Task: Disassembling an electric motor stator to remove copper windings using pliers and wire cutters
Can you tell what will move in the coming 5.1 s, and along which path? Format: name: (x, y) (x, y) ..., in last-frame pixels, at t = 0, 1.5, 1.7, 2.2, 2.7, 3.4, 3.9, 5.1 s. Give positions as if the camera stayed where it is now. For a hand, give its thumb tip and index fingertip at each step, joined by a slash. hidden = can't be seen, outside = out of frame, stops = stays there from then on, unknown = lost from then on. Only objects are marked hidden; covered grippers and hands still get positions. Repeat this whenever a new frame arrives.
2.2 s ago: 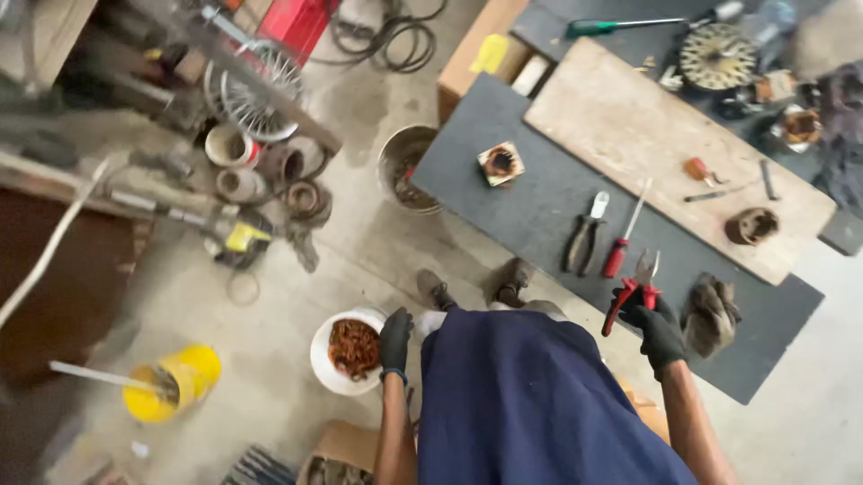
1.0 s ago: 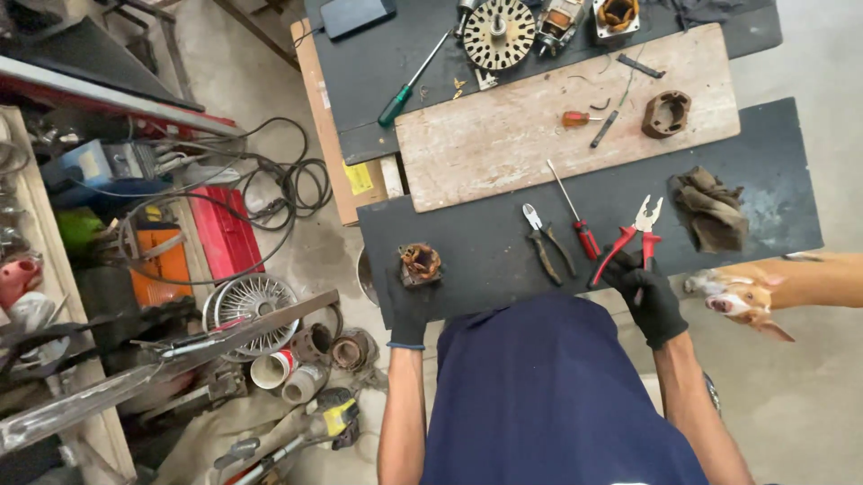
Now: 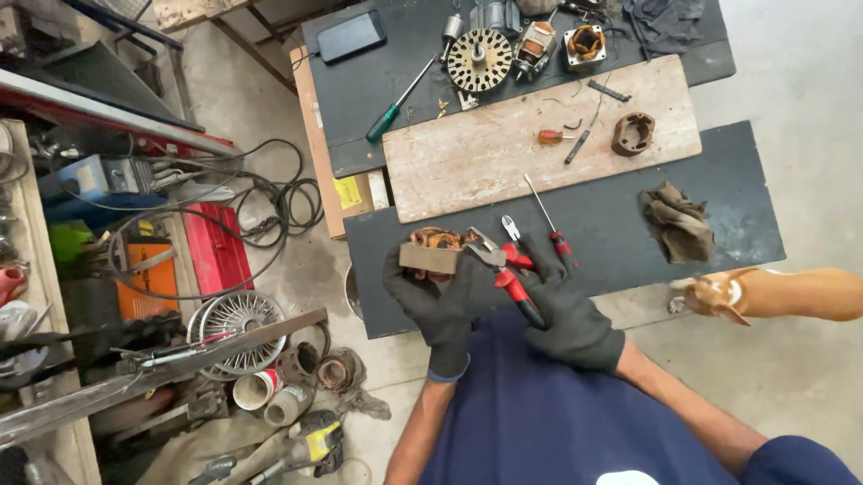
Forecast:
square motor stator with copper windings: (431, 255) (444, 268) (444, 269) (458, 272) (461, 265) (462, 246) (463, 247) (468, 241)
red-handled combination pliers: (503, 265) (514, 275) (511, 271) (506, 276) (513, 270) (518, 270) (526, 267) (523, 254)
left hand: (474, 263)/(402, 250) (439, 247)/(431, 244) (445, 245)/(425, 243) (442, 243)/(475, 259) (430, 244)/(473, 248) (493, 277)/(464, 234) (482, 270)/(454, 225) (486, 267)/(464, 224)
right hand: (524, 330)/(498, 265) (569, 315)/(525, 296) (568, 300)/(523, 293) (526, 291)/(521, 282) (539, 298)/(517, 287) (528, 320)/(520, 310) (538, 327)/(532, 317) (560, 308)/(531, 272)

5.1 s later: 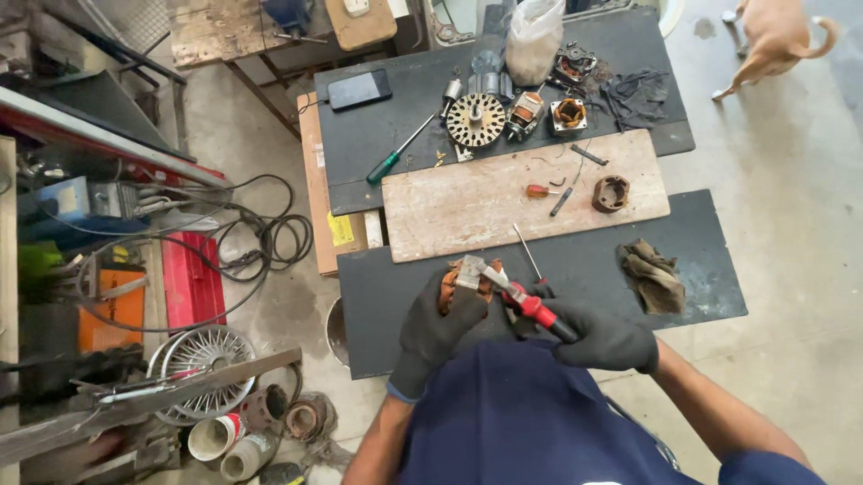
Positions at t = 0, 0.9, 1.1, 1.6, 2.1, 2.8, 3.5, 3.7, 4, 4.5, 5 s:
square motor stator with copper windings: (468, 282) (456, 290) (453, 286) (466, 287) (476, 310) (488, 346) (464, 309) (463, 306) (449, 308) (438, 310) (418, 345)
red-handled combination pliers: (519, 296) (512, 308) (507, 295) (538, 295) (558, 259) (522, 295) (507, 300) (505, 302) (502, 312) (482, 317) (437, 370)
left hand: (486, 306)/(465, 265) (469, 300)/(452, 268) (464, 286)/(458, 268) (501, 318)/(479, 275) (478, 310)/(478, 287) (474, 284)/(545, 325) (455, 261)/(469, 271) (456, 272)/(443, 275) (452, 280)/(436, 284) (431, 280)/(421, 284) (380, 325)/(377, 330)
right hand: (553, 350)/(526, 314) (545, 377)/(503, 346) (541, 349)/(505, 330) (567, 340)/(540, 320) (567, 269)/(561, 255) (546, 293)/(522, 292) (520, 323)/(531, 300) (522, 342)/(516, 290) (521, 371)/(496, 326) (497, 369)/(479, 344) (432, 411)/(430, 387)

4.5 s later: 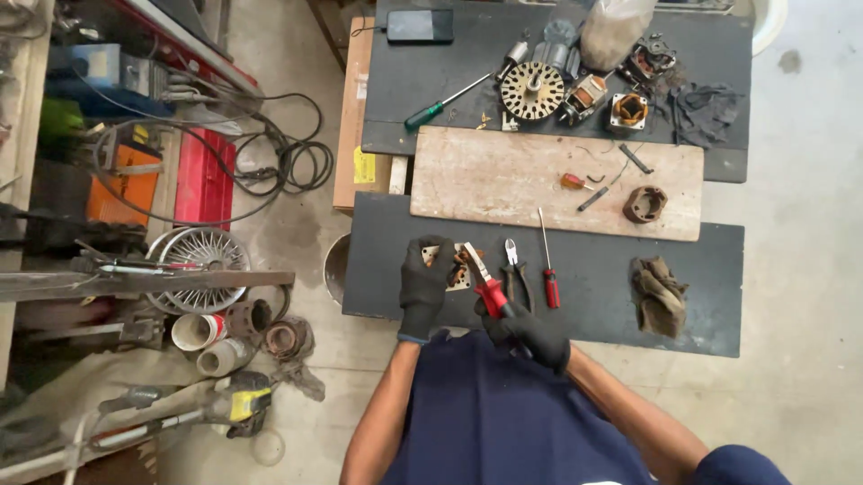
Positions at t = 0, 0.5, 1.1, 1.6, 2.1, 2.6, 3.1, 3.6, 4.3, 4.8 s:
square motor stator with copper windings: (446, 267) (415, 296) (393, 336) (399, 331) (392, 333) (395, 332) (395, 331) (400, 330) (402, 332) (400, 325)
red-handled combination pliers: (487, 284) (430, 323) (385, 355) (382, 347) (394, 355) (394, 351) (384, 350) (389, 354) (387, 353) (401, 347)
left hand: (448, 236)/(437, 238) (384, 267)/(380, 271) (419, 294)/(397, 265) (403, 292)/(401, 263) (408, 302)/(415, 263) (403, 301)/(417, 267) (402, 299)/(413, 265) (404, 299)/(417, 265) (407, 302)/(411, 264) (405, 295)/(414, 260)
right hand: (488, 337)/(477, 309) (415, 358)/(419, 336) (351, 369)/(353, 370) (363, 347)/(373, 349) (372, 371)/(384, 361) (379, 365)/(402, 350) (360, 357)/(362, 352) (366, 369)/(368, 358) (382, 354)/(363, 357) (402, 360)/(383, 370)

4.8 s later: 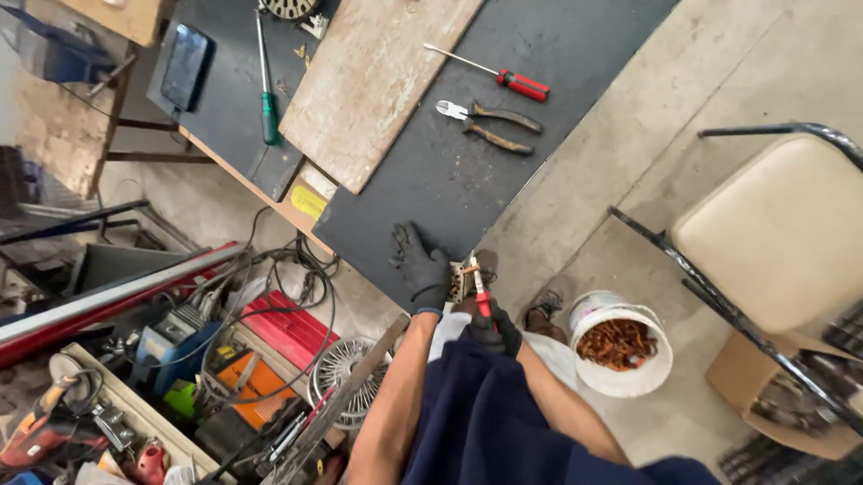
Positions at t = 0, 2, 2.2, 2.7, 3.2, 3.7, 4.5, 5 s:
square motor stator with copper windings: (460, 280) (501, 287) (449, 276) (447, 274) (449, 287) (463, 272) (408, 212) (420, 232)
red-handled combination pliers: (481, 294) (625, 413) (628, 418) (605, 297) (459, 200) (482, 54) outside (497, 33)
left hand: (433, 256)/(406, 225) (486, 205)/(487, 204) (430, 228)/(432, 226) (422, 235)/(411, 219) (419, 242)/(413, 233) (433, 240)/(439, 263) (362, 207)/(384, 212) (401, 235)/(393, 241)
right hand: (496, 301)/(489, 326) (600, 429)/(595, 429) (609, 440)/(602, 419) (619, 321)/(596, 305) (474, 206)/(492, 209) (510, 81)/(514, 79) (541, 47)/(566, 47) (508, 96)/(508, 85)

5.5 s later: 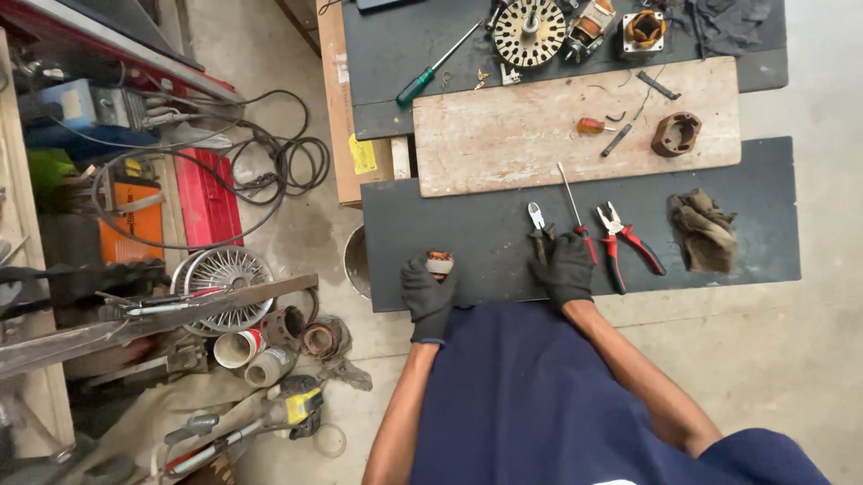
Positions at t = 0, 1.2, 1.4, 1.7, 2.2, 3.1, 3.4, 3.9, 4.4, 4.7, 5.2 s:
square motor stator with copper windings: (438, 265) (455, 265) (477, 269) (477, 268) (478, 264) (537, 231) (540, 258) (534, 256) (527, 260) (526, 265) (558, 262)
left hand: (454, 271)/(423, 257) (476, 294)/(432, 236) (508, 299)/(469, 228) (500, 302)/(465, 231) (501, 296)/(473, 224) (509, 274)/(505, 203) (506, 260)/(502, 224) (501, 248)/(506, 214) (533, 270)/(518, 206) (530, 274)/(519, 209) (554, 293)/(535, 229)
right hand: (528, 257)/(556, 247) (522, 259)/(523, 243) (501, 284)/(480, 278) (514, 250)/(510, 242) (503, 261)/(483, 218) (567, 234)/(531, 221) (594, 241)/(521, 235) (571, 249)/(511, 236) (555, 257)/(515, 230) (546, 269)/(519, 235) (569, 299)/(546, 210)

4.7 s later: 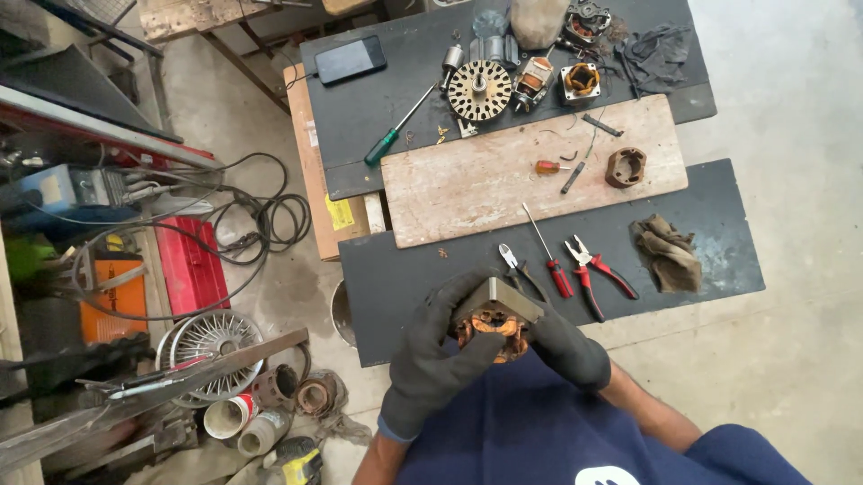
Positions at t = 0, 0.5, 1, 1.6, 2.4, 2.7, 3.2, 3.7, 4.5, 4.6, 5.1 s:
square motor stator with copper windings: (495, 319) (519, 318) (520, 331) (539, 348) (537, 338) (537, 338) (473, 298) (493, 295) (498, 330) (504, 337) (534, 342)
left hand: (494, 332)/(478, 272) (519, 349)/(491, 293) (541, 356)/(502, 320) (542, 394)/(517, 328) (555, 371)/(520, 318) (549, 375)/(524, 314) (453, 285)/(454, 260) (443, 293)/(449, 259) (488, 353)/(454, 292) (506, 367)/(460, 300) (514, 377)/(487, 322)
right hand: (516, 319)/(489, 286) (532, 354)/(507, 266) (544, 354)/(514, 284) (579, 352)/(530, 289) (510, 305)/(502, 254) (508, 312)/(505, 264) (531, 303)/(501, 258) (516, 298)/(499, 266) (561, 339)/(532, 297) (561, 342)/(529, 296) (538, 350)/(535, 320)

